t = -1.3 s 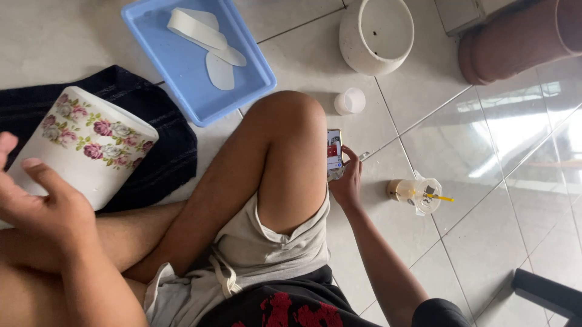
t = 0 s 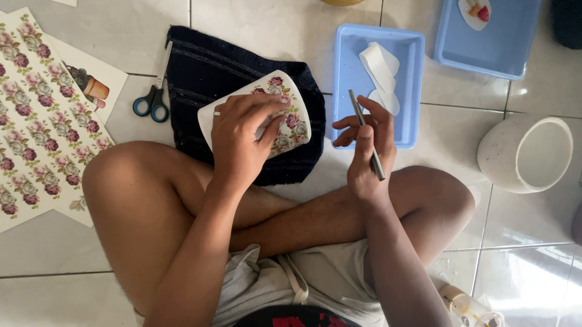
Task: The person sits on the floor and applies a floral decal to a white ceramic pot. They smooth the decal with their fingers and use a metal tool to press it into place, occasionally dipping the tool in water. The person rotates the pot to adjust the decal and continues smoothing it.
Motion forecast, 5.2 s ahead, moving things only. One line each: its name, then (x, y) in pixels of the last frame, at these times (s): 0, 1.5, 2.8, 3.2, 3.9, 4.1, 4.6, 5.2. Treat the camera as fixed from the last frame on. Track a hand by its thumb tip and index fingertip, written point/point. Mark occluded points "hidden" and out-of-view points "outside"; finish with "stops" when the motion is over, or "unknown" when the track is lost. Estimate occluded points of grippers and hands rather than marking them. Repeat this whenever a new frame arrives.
slim metal craft knife: (366, 134) (345, 144) (342, 144) (346, 143) (383, 105) (358, 98) (350, 108) (334, 112)
left hand: (283, 115)/(288, 105) (274, 99)/(272, 87) (277, 122)/(277, 105) (286, 133)/(284, 115) (281, 140)/(278, 132) (286, 142)/(281, 141) (282, 146)/(267, 137) (284, 151)/(267, 145)
right hand: (371, 129)/(361, 104) (346, 135)/(331, 113) (341, 134)/(326, 115) (340, 129)/(331, 111) (373, 96)/(355, 95) (350, 92)/(341, 90) (340, 101)/(332, 106) (311, 116)/(313, 116)

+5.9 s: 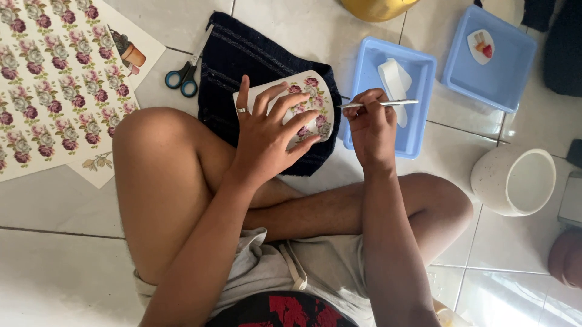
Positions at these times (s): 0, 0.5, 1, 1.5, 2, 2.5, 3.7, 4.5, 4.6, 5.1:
slim metal craft knife: (378, 104) (399, 110) (363, 124) (358, 131) (364, 129) (362, 105) (332, 110) stops
left hand: (322, 133)/(315, 115) (307, 129)/(318, 123) (248, 101)/(248, 94) (240, 108)/(241, 99) (258, 122)/(257, 111) (358, 29)/(359, 18) (253, 87)/(228, 63) (268, 99)/(252, 53) (267, 100)/(251, 55) (258, 91)/(239, 51)
right hand: (368, 98)/(361, 103) (398, 102)/(386, 101) (359, 113)/(347, 109) (356, 124)/(345, 122) (365, 120)/(350, 117) (362, 95)/(350, 93) (372, 105)/(371, 103) (368, 86)/(360, 124) (339, 97)/(323, 128) (344, 74)/(325, 92)

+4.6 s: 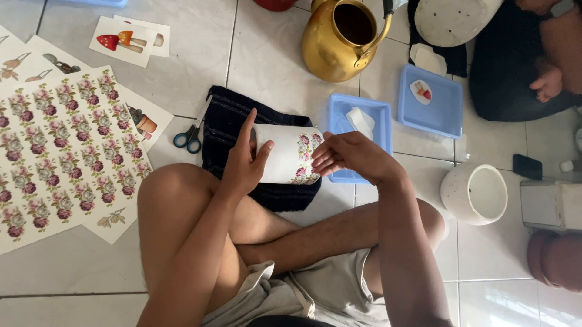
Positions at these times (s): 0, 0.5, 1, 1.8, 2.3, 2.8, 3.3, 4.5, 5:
white ceramic pot with floral decal: (287, 154) (281, 151) (275, 144) (274, 135) (266, 139) (257, 134) (256, 130) (254, 134) (265, 136)
left hand: (267, 143)/(251, 112) (259, 138)/(241, 110) (243, 113)/(228, 106) (249, 122)/(253, 147) (234, 112)/(241, 144) (222, 105)/(225, 115) (223, 104)/(222, 119) (227, 113)/(229, 119) (241, 121)/(245, 114)
right hand: (322, 135)/(313, 159) (324, 118)/(311, 132) (341, 161)/(347, 169) (331, 106)/(321, 121) (337, 149)/(336, 161) (313, 95)/(306, 118) (335, 141)/(332, 150) (305, 125)/(305, 141) (334, 136)/(334, 150)

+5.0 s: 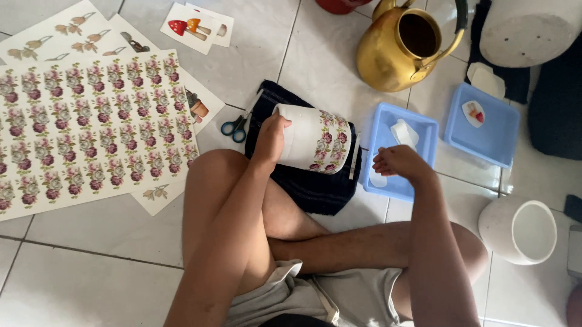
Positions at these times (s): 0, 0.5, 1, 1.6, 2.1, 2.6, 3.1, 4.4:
white ceramic pot with floral decal: (311, 139) (320, 141) (319, 145) (317, 141) (310, 140) (308, 135) (307, 136) (294, 114)
left hand: (292, 122)/(296, 114) (307, 124)/(312, 113) (300, 122)/(303, 137) (291, 117)/(298, 129) (285, 109)/(288, 109) (278, 106)/(288, 113) (283, 105)/(295, 121) (257, 92)/(269, 94)
right hand: (380, 149)/(376, 163) (380, 146)/(382, 160) (387, 140)/(375, 153) (382, 152)/(379, 165) (381, 132)/(368, 141) (387, 173)/(387, 182) (339, 138)/(339, 159) (323, 185)/(321, 172)

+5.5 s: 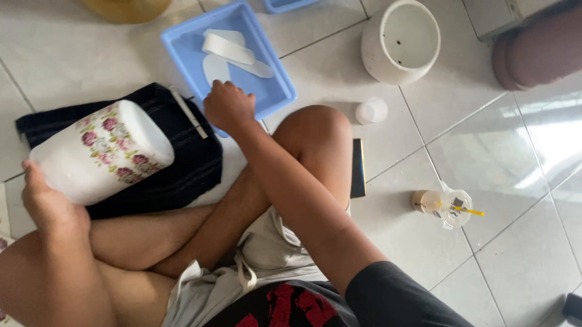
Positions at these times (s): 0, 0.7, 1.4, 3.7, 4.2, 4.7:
white ceramic pot with floral decal: (100, 153) (103, 149) (103, 149) hidden hidden (90, 165)
left hand: (28, 163)/(51, 146) (384, 188)/(376, 180) (347, 185)/(362, 185) unknown
right hand: (212, 95)/(215, 99) (210, 115)/(214, 103) (196, 109)/(200, 105) (198, 112)/(200, 98) (200, 111)/(202, 100) (217, 108)/(220, 95)

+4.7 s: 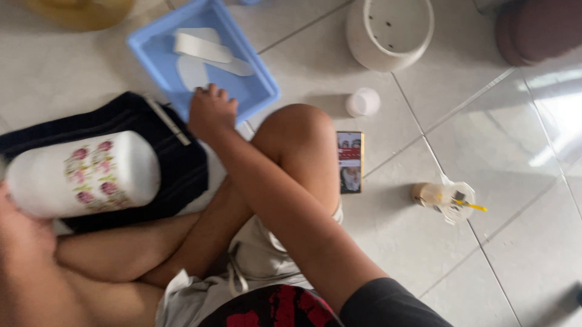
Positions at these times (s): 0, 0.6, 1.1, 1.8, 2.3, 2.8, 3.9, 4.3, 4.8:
white ceramic pot with floral decal: (84, 174) (154, 154) (166, 145) (165, 143) (158, 142) (158, 142) (147, 141) (144, 142) (142, 140)
left hand: (12, 184)/(15, 171) (23, 188)/(54, 190) (28, 185)/(58, 177) (13, 185)/(48, 175) outside/(11, 168) outside/(11, 168) outside/(19, 173) (11, 202)/(24, 182) outside/(20, 186)
right hand: (196, 111)/(199, 96) (214, 105)/(224, 102) (94, 144)/(105, 165) (171, 104)/(189, 105) (188, 110)/(206, 108) (100, 205)/(50, 173) (159, 157)/(153, 127) (134, 188)/(100, 155) (137, 179)/(105, 142)

